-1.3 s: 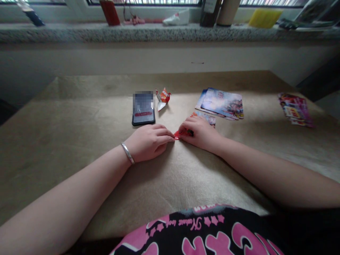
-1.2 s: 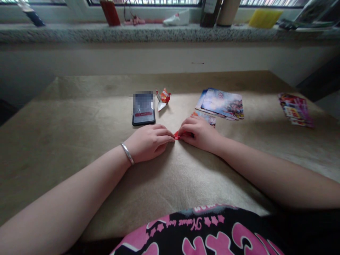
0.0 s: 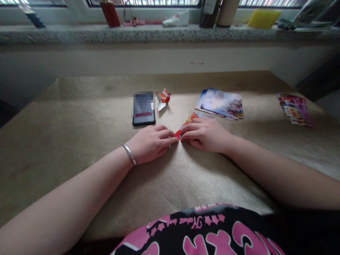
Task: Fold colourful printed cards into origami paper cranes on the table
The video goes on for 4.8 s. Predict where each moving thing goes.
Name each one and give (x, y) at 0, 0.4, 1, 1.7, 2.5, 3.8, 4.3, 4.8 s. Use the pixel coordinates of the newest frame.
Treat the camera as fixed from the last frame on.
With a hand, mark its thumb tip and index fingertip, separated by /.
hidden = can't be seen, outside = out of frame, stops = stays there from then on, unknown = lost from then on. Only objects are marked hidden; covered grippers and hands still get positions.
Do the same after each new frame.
left hand: (170, 144)/(179, 141) (170, 144)/(179, 141) (168, 141)/(174, 138) (169, 142)/(178, 137) (171, 144)/(180, 137) (163, 139)/(171, 138) (160, 139)/(168, 140) (160, 140)/(167, 140)
right hand: (188, 139)/(181, 141) (191, 139)/(185, 141) (184, 136)/(179, 138) (189, 135)/(185, 136) (193, 135)/(188, 138) (208, 133)/(205, 139) (211, 133)/(209, 139) (213, 134)/(212, 140)

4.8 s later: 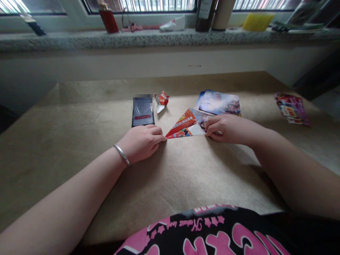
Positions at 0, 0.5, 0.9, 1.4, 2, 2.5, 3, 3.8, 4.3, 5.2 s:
colourful printed origami card: (189, 125) (189, 125) (187, 125) (185, 125) (182, 127) (181, 128) (182, 128) (181, 129) (182, 131) (183, 137)
left hand: (158, 141)/(165, 142) (158, 141)/(165, 142) (162, 141)/(166, 141) (163, 140)/(165, 141) (166, 144)/(173, 148) (172, 144)/(180, 138) (174, 151)/(180, 136) (177, 152)/(186, 137) (175, 152)/(186, 144) (171, 141)/(175, 139)
right hand: (210, 135)/(209, 140) (213, 135)/(210, 140) (205, 133)/(204, 135) (202, 133)/(199, 133) (199, 127)/(196, 126) (195, 124)/(190, 121) (192, 127)/(188, 118) (189, 129)/(186, 110) (195, 122)/(193, 125) (194, 144)/(188, 135)

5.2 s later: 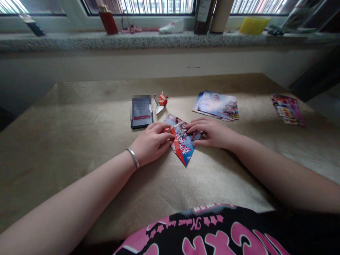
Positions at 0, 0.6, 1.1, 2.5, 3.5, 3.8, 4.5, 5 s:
colourful printed origami card: (182, 137) (183, 138) (184, 139) (185, 137) (182, 127) (181, 129) (183, 129) (184, 140)
left hand: (171, 141)/(174, 139) (170, 143)/(176, 125) (166, 140)/(171, 138) (164, 148)/(168, 143) (166, 134)/(165, 132) (160, 138)/(163, 135) (172, 144)/(169, 144) (180, 158)/(185, 151)
right hand: (193, 144)/(188, 135) (194, 141)/(186, 131) (198, 140)/(191, 130) (203, 141)/(197, 139) (197, 131)/(199, 129) (200, 130)/(197, 126) (204, 135)/(200, 136) (204, 142)/(199, 143)

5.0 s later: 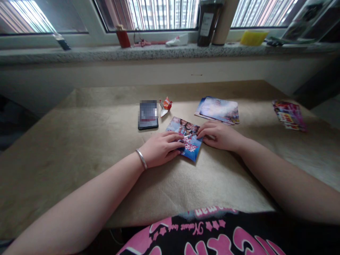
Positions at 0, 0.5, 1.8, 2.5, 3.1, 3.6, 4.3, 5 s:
left hand: (181, 152)/(186, 147) (185, 155)/(193, 148) (186, 157)/(194, 148) (186, 159)/(192, 144) (187, 160)/(190, 132) (181, 151)/(192, 129) (183, 146)/(188, 130) (183, 142)/(184, 140)
right hand: (203, 140)/(198, 140) (200, 140)/(196, 140) (198, 128)/(196, 130) (196, 129)/(198, 124) (195, 136)/(198, 132) (196, 130)/(201, 127) (193, 144)/(192, 143) (196, 143)/(190, 144)

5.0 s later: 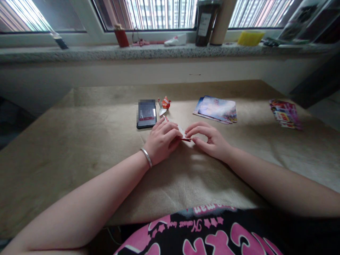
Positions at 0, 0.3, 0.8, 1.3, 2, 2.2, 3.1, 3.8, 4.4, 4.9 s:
colourful printed origami card: (182, 135) (182, 132) (182, 125) (183, 126) (185, 129) (186, 131) (186, 131) (185, 131) stops
right hand: (192, 139)/(187, 140) (189, 142)/(187, 136) (191, 135)/(193, 138) (189, 139)/(186, 136) (190, 136)/(188, 134) (191, 135)/(189, 133) (196, 131)/(195, 132) (195, 131)/(194, 134) (192, 134)/(191, 137) (189, 138)/(187, 139)

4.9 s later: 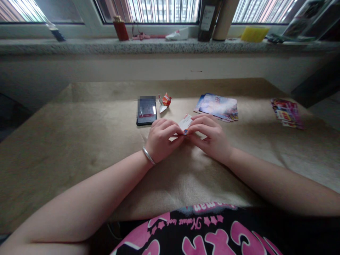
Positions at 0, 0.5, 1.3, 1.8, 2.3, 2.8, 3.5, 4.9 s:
left hand: (185, 135)/(181, 136) (185, 134)/(179, 138) (185, 134)/(180, 137) (185, 135)/(180, 137) (185, 134)/(180, 135) (181, 134)/(179, 135) (172, 125)/(174, 123) (172, 129)/(176, 130)
right hand: (190, 135)/(188, 136) (193, 133)/(191, 135) (192, 133)/(190, 135) (194, 133)/(193, 134) (193, 133)/(192, 133) (193, 133)/(193, 137) stops

